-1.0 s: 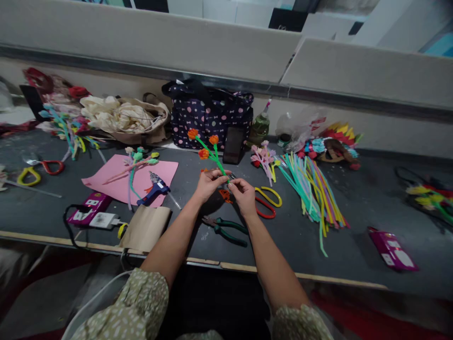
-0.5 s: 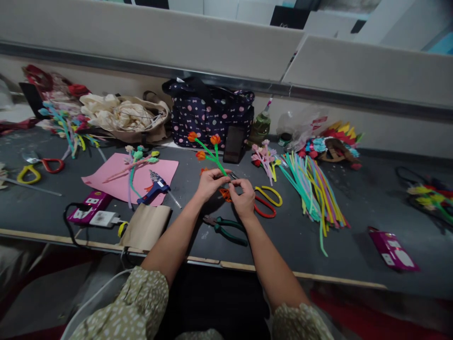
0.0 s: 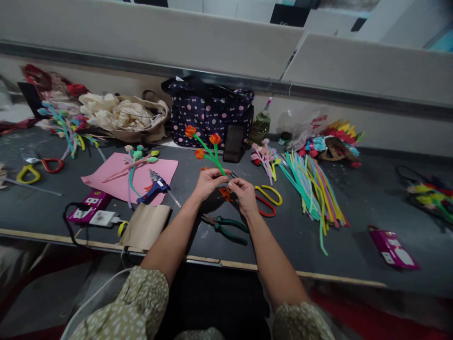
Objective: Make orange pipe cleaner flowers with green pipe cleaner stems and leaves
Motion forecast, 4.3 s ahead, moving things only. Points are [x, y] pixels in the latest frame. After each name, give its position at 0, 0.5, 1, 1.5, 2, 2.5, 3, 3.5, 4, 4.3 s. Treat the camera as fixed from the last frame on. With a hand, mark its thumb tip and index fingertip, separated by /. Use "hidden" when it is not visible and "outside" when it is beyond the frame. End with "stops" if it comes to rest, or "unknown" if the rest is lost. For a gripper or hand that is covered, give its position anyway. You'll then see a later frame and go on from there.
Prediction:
orange pipe cleaner flower sprig with green stem: [211, 155] [217, 160] [213, 159] [225, 164] [227, 162] [230, 157] [219, 154] [217, 151] [219, 155] [219, 151]
left hand: [229, 178]/[229, 174] [212, 161]/[224, 161] [189, 158]/[217, 155] [196, 159]/[227, 162] [197, 159]/[228, 164] [222, 172]/[228, 166] [225, 173]/[223, 171] [224, 172]/[221, 172] stops
right hand: [229, 184]/[229, 185] [231, 182]/[231, 183] [226, 187]/[226, 188] [226, 188]/[226, 188] [225, 188]/[224, 189] [227, 186]/[226, 188] [268, 167]/[268, 169] [273, 167]/[273, 169] [255, 170]/[251, 169] [253, 171]/[250, 170]

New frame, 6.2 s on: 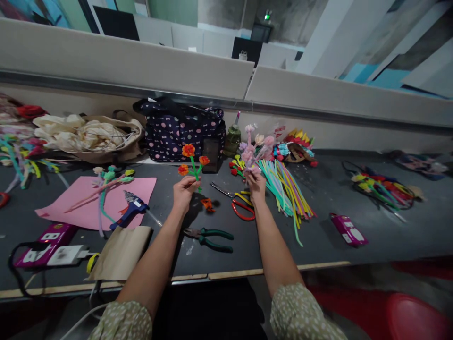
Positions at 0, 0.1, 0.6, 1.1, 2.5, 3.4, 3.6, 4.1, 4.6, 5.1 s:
bunch of pale pink pipe cleaner flowers: [253, 150] [250, 151] [250, 153] [261, 159] [243, 166] [240, 169] stops
left hand: [200, 183]/[200, 180] [200, 183]/[200, 180] [200, 183]/[200, 180] [200, 184]/[200, 180] [200, 183]/[197, 180] [205, 185]/[203, 179] [207, 186]/[206, 182] stops
right hand: [247, 174]/[244, 174] [245, 174]/[243, 173] [249, 174]/[247, 176] [256, 177]/[252, 180] [252, 178]/[252, 174] [210, 195]/[208, 196] stops

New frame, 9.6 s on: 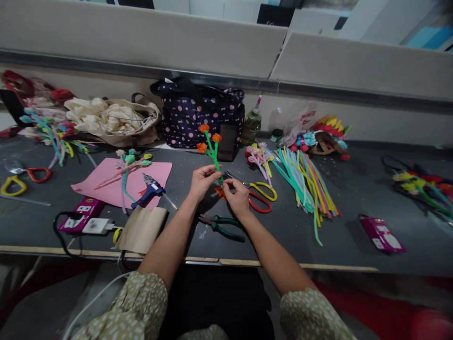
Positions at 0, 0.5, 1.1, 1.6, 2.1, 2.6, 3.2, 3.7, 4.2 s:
right hand: [226, 185]/[223, 184] [224, 185]/[222, 185] [226, 181]/[222, 183] [223, 186]/[221, 186] [224, 186]/[221, 186] [223, 187]/[221, 187] [223, 183]/[221, 184] [235, 177]/[234, 176] [232, 179]/[234, 170]

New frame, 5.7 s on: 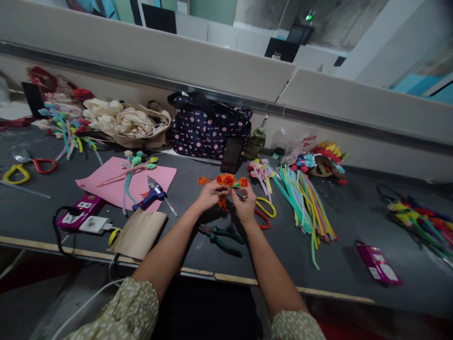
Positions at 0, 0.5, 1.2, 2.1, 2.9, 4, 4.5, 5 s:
orange pipe cleaner flower sprig with green stem: [229, 182] [242, 175] [224, 163] [207, 157] [212, 161] [231, 184] [226, 176] [212, 162]
left hand: [229, 194]/[229, 194] [226, 196]/[233, 188] [222, 183]/[222, 181] [212, 176]/[209, 172] [217, 180]/[216, 175] [226, 192]/[227, 189] [222, 183]/[219, 185] [213, 174]/[209, 174]
right hand: [231, 190]/[230, 188] [237, 186]/[236, 189] [238, 188]/[235, 186] [224, 197]/[222, 197] [232, 192]/[229, 191] [229, 189]/[230, 187] [228, 188]/[226, 186] [312, 239]/[310, 239]

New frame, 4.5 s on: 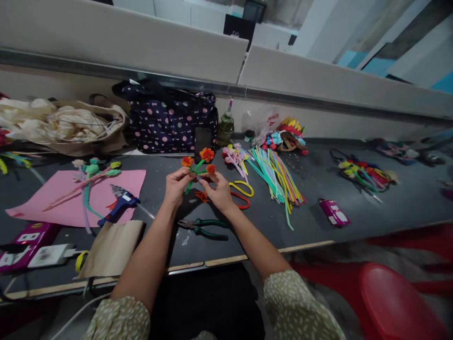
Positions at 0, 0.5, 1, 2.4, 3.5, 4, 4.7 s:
orange pipe cleaner flower sprig with green stem: [198, 168] [181, 157] [181, 158] [179, 156] [177, 160] [184, 163] [190, 163]
long green pipe cleaner: hidden hidden hidden hidden [311, 222] [240, 175] [243, 175]
left hand: [196, 176]/[194, 179] [184, 169]/[181, 170] [184, 169]/[180, 169] [183, 169]/[179, 169] [180, 169]/[179, 169] [183, 171]/[184, 171] [187, 171]/[187, 172]
right hand: [202, 180]/[201, 178] [285, 208]/[284, 209] [303, 203]/[298, 199] [299, 200]/[300, 200] [275, 172]/[274, 170] [195, 168]/[189, 167] [198, 169]/[193, 167]

